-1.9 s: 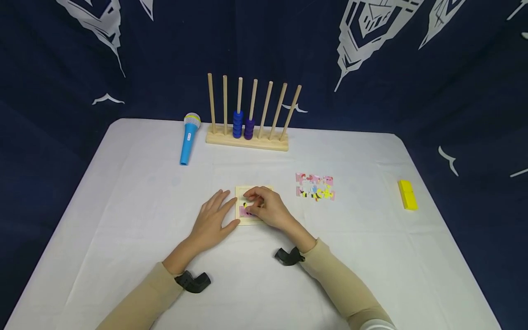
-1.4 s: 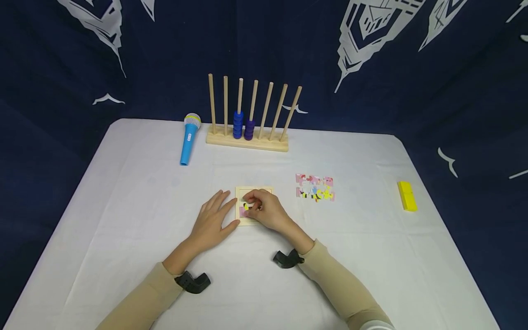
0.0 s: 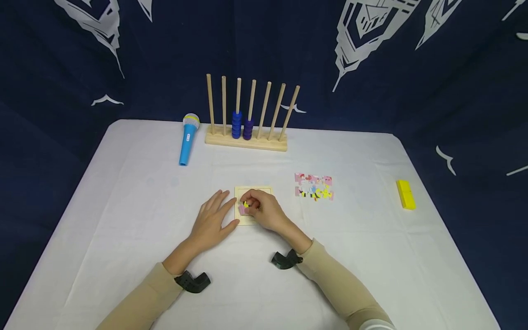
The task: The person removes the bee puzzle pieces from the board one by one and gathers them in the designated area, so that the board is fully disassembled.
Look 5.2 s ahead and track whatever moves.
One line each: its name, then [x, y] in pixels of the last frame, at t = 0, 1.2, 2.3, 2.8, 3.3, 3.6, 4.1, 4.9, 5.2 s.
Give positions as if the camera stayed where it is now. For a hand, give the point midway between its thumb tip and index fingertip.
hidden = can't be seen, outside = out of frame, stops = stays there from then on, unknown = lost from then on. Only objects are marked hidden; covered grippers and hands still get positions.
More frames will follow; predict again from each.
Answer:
pink corner puzzle piece with bee stripes: [244, 208] [300, 204] hidden [301, 205] stops
right hand: [250, 206] [308, 202] [286, 194] [263, 202] [258, 206] [258, 208] [261, 210] [261, 211] [264, 206]

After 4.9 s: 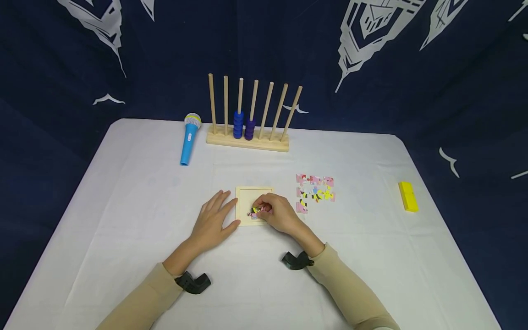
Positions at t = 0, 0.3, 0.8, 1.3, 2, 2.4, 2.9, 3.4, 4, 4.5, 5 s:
pink edge puzzle piece with bee body: [255, 213] [256, 210] [309, 203] [316, 207] stops
right hand: [262, 212] [266, 207] [316, 199] [326, 203] [307, 197] [280, 202] [271, 206] [270, 208] [271, 212] [271, 212] [276, 207]

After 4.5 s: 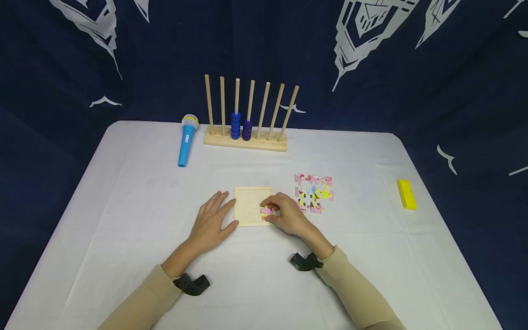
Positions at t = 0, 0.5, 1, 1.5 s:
pink corner puzzle piece with orange detail: [266, 212] [267, 210] [317, 203] hidden
right hand: [270, 213] [274, 207] [322, 198] unknown

